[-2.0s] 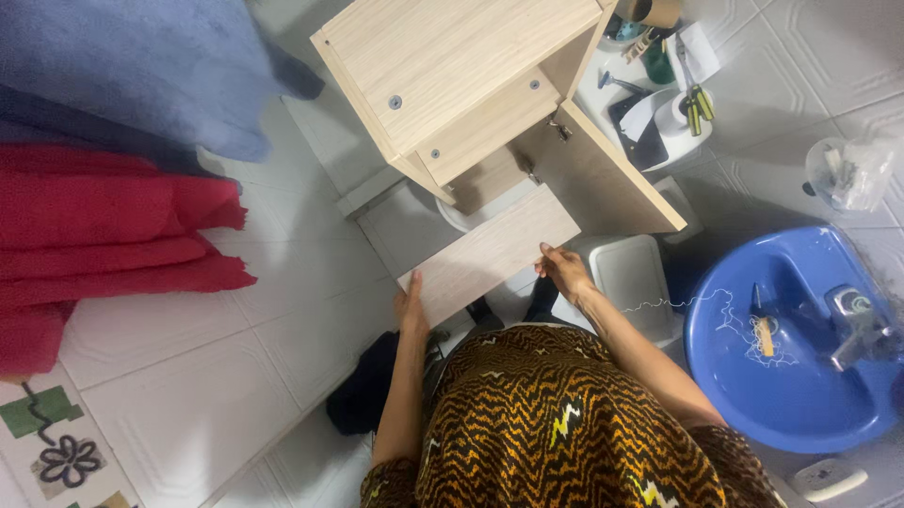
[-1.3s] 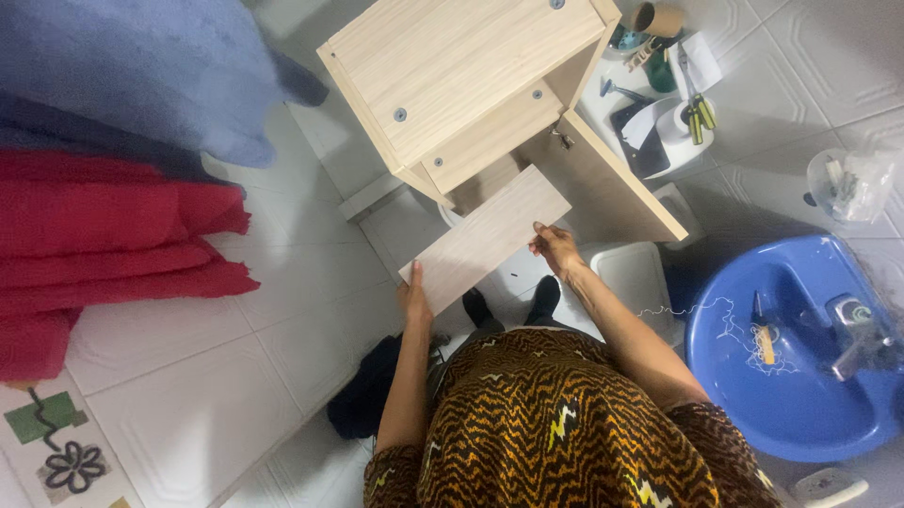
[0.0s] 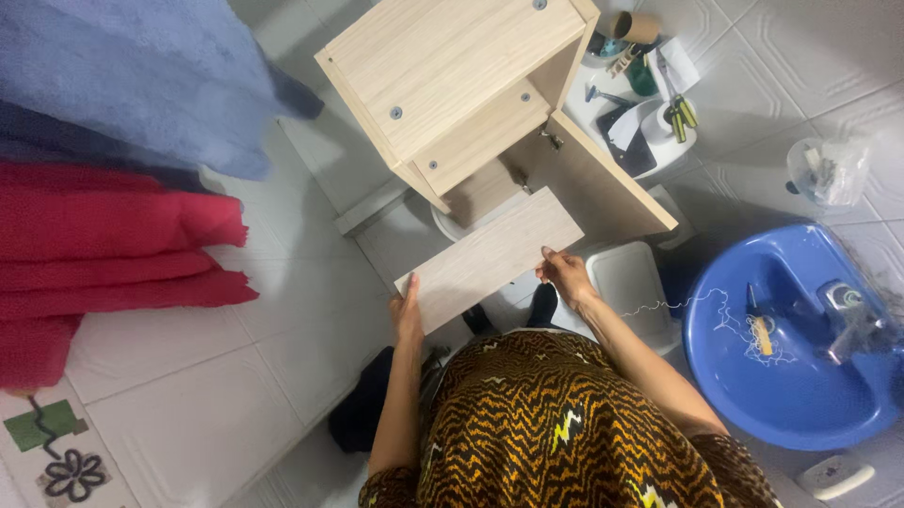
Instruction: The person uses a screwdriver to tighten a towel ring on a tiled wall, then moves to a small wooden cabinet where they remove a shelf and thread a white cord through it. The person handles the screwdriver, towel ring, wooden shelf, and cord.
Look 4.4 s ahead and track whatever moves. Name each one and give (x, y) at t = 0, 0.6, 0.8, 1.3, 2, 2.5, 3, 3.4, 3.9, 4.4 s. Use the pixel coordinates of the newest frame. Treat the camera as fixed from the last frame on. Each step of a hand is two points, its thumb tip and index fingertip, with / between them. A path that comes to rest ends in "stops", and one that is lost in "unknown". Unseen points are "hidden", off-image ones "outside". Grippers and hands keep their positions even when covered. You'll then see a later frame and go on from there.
light wooden shelf board: (489, 258) (484, 255) (491, 258) (529, 281) (570, 282) (659, 340) (702, 350) (741, 344) (748, 308) (757, 294)
left hand: (415, 276)/(411, 285) (406, 281)/(411, 280) (411, 285)/(412, 282) (443, 320)/(436, 307) (468, 270)/(467, 261) (584, 287)/(581, 294) (573, 287)/(574, 283) (571, 283)/(572, 284) (566, 276)/(568, 276) (566, 270)/(568, 270)
right hand: (546, 248)/(545, 261) (543, 247)/(539, 257) (551, 250)/(543, 263) (564, 273)/(555, 261) (628, 322)/(620, 314) (705, 392)/(701, 380) (746, 405)/(739, 389) (775, 397)/(767, 383) (778, 354)/(767, 344) (784, 317)/(762, 302)

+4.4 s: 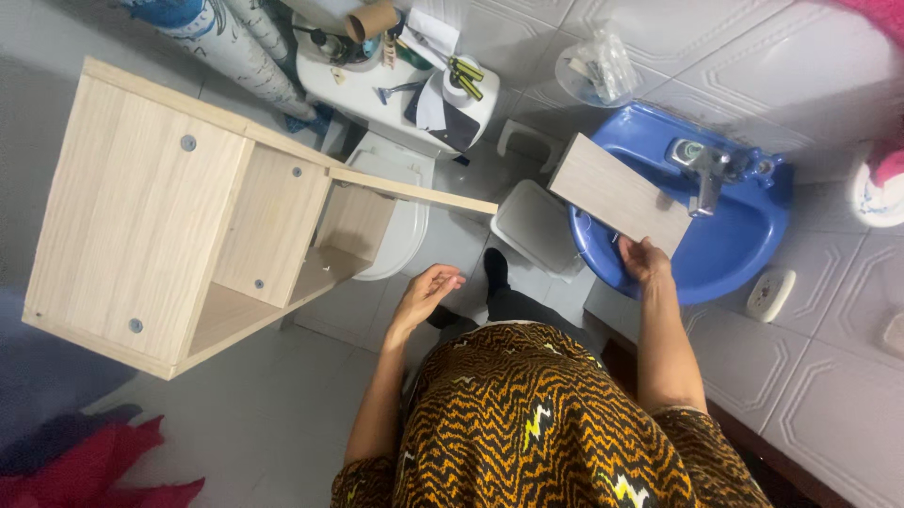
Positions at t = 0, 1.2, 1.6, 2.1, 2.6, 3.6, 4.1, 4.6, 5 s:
thin white cord: (579, 255) (579, 255) hidden hidden hidden hidden (597, 230) (627, 239) (653, 257)
left hand: (455, 278)/(459, 273) (367, 327)/(367, 317) (339, 343)/(339, 335) (397, 294)/(397, 285) (364, 308)/(365, 299) (372, 293)/(357, 304) (462, 277)/(442, 268) (507, 277)/(498, 261) (540, 290)/(540, 260)
right hand: (647, 209)/(624, 205) (497, 217)/(506, 201) (435, 253)/(445, 236) (593, 228)/(620, 227) (509, 204)/(525, 180) (593, 225)/(608, 217) (596, 231)/(599, 235) (634, 285)/(637, 292) (679, 320)/(681, 322)

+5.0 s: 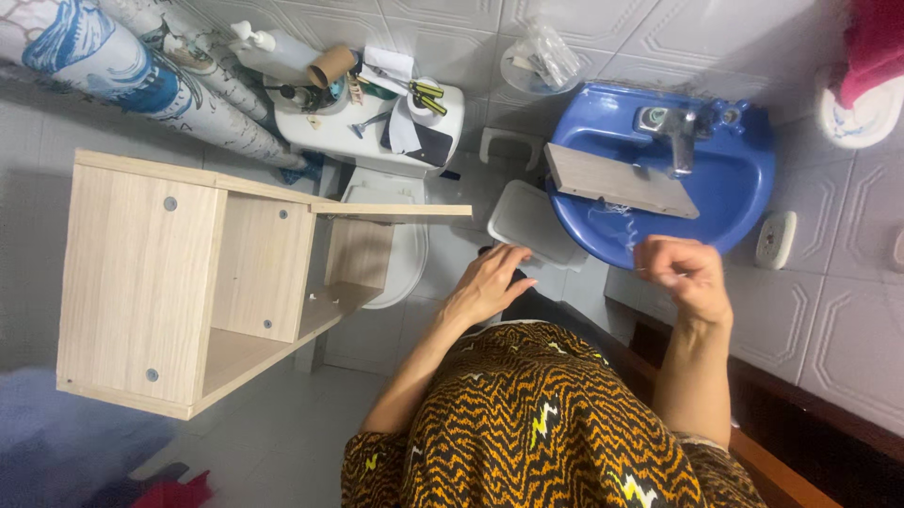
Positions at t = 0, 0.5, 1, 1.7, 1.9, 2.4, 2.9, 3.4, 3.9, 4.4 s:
thin white cord: (626, 226) (650, 217) (656, 217) (647, 263) (659, 342) (575, 219) (464, 262) (389, 336) (379, 355) (401, 362)
left hand: (533, 282)/(527, 253) (552, 236)/(534, 212) (552, 185)/(542, 182) (546, 187)/(540, 184) (543, 187)/(538, 184) (537, 203)/(530, 195) (461, 276)/(464, 269) (403, 334)/(399, 322) (388, 346)/(388, 342) (385, 371)/(394, 372)
right hand: (664, 281)/(670, 283) (716, 265)/(708, 274) (674, 249)/(680, 254) (846, 353)/(798, 345) outside (643, 253)/(648, 252) (484, 266)/(474, 254) (409, 328)/(413, 307) (404, 347)/(396, 335) (436, 327)/(460, 335)

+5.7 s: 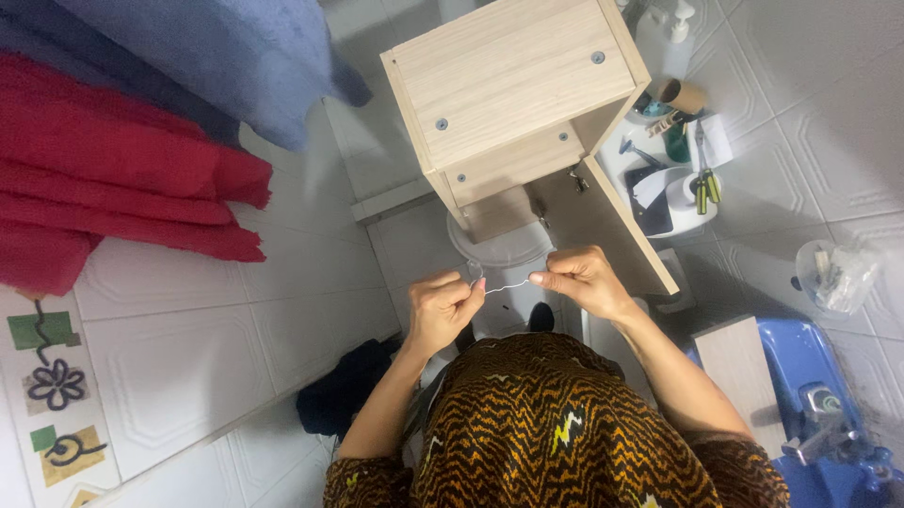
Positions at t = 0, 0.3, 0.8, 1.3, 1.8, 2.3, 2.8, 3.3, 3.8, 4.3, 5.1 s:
thin white cord: (507, 286) (507, 266) (510, 281) (510, 283) (510, 281) (510, 276) (505, 246) (516, 233) (522, 227) (518, 205) (540, 213)
left hand: (482, 280)/(460, 305) (473, 275)/(468, 287) (477, 290)/(447, 309) (467, 294)/(451, 315) (469, 290)/(444, 309) (464, 283)/(435, 305) (456, 258)/(436, 281) (470, 252)/(457, 273) (473, 250)/(459, 273) (472, 236)/(459, 248) (471, 238)/(443, 271)
right hand: (531, 276)/(572, 282) (541, 264)/(567, 269) (548, 274)/(587, 278) (552, 266)/(588, 277) (552, 273)/(596, 277) (562, 263)/(593, 277) (554, 232)/(563, 236) (574, 224)/(610, 237) (576, 207)/(609, 222) (572, 178)/(601, 191) (614, 176)/(631, 189)

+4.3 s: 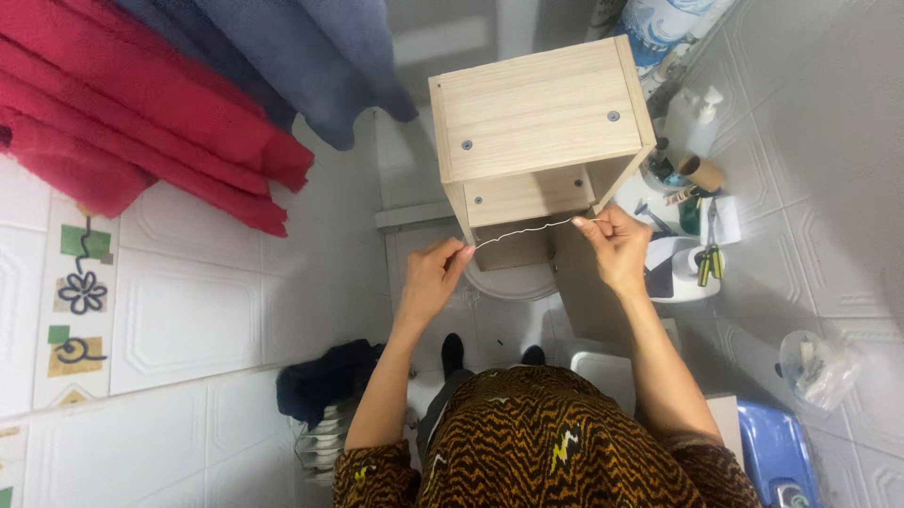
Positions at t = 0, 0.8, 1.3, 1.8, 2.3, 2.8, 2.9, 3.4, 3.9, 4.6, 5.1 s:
thin white cord: (521, 231) (541, 245) (539, 248) (531, 222) (554, 215) (529, 178) (534, 188) (534, 190) (534, 246) (550, 258) (565, 256)
left hand: (474, 250)/(460, 259) (473, 253)/(441, 278) (471, 248)/(447, 274) (460, 225)/(442, 250) (447, 233)/(429, 240) (461, 140)/(446, 145) (471, 159)/(453, 165) (489, 225)/(498, 243) (494, 209)/(507, 228) (542, 268)/(535, 259) (508, 284)/(503, 292)
right hand: (576, 218)/(600, 236) (617, 227)/(630, 241) (614, 234)/(628, 250) (599, 217)/(606, 228) (669, 193)/(679, 213) (607, 223)/(609, 242) (606, 226)/(607, 245) (536, 233)/(528, 239) (546, 245)/(548, 230) (559, 252)/(568, 248) (627, 217)/(646, 243)

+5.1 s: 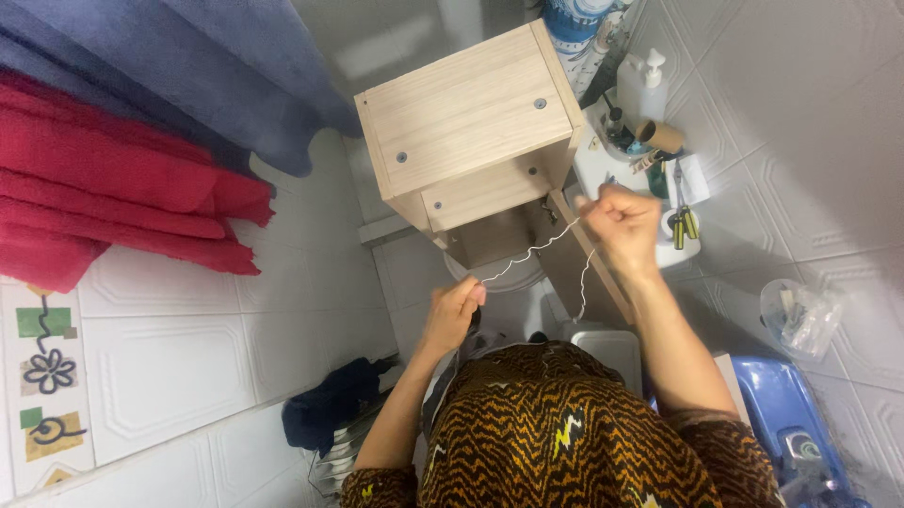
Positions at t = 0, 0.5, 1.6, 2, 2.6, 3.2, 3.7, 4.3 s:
thin white cord: (530, 251) (529, 250) (498, 252) (500, 236) (514, 216) (498, 243) (490, 221) (511, 246)
left hand: (479, 288)/(477, 297) (502, 292)/(503, 283) (488, 212)/(495, 207) (480, 160)/(480, 146) (474, 153)/(467, 135) (485, 182)/(470, 159) (440, 246)/(437, 245) (476, 242)/(487, 239)
right hand: (582, 203)/(604, 227) (572, 186)/(596, 217) (503, 301)/(525, 323) (505, 259)/(526, 263) (509, 213)/(523, 207) (494, 289)/(511, 264) (506, 270)/(514, 262) (542, 286)/(550, 281)

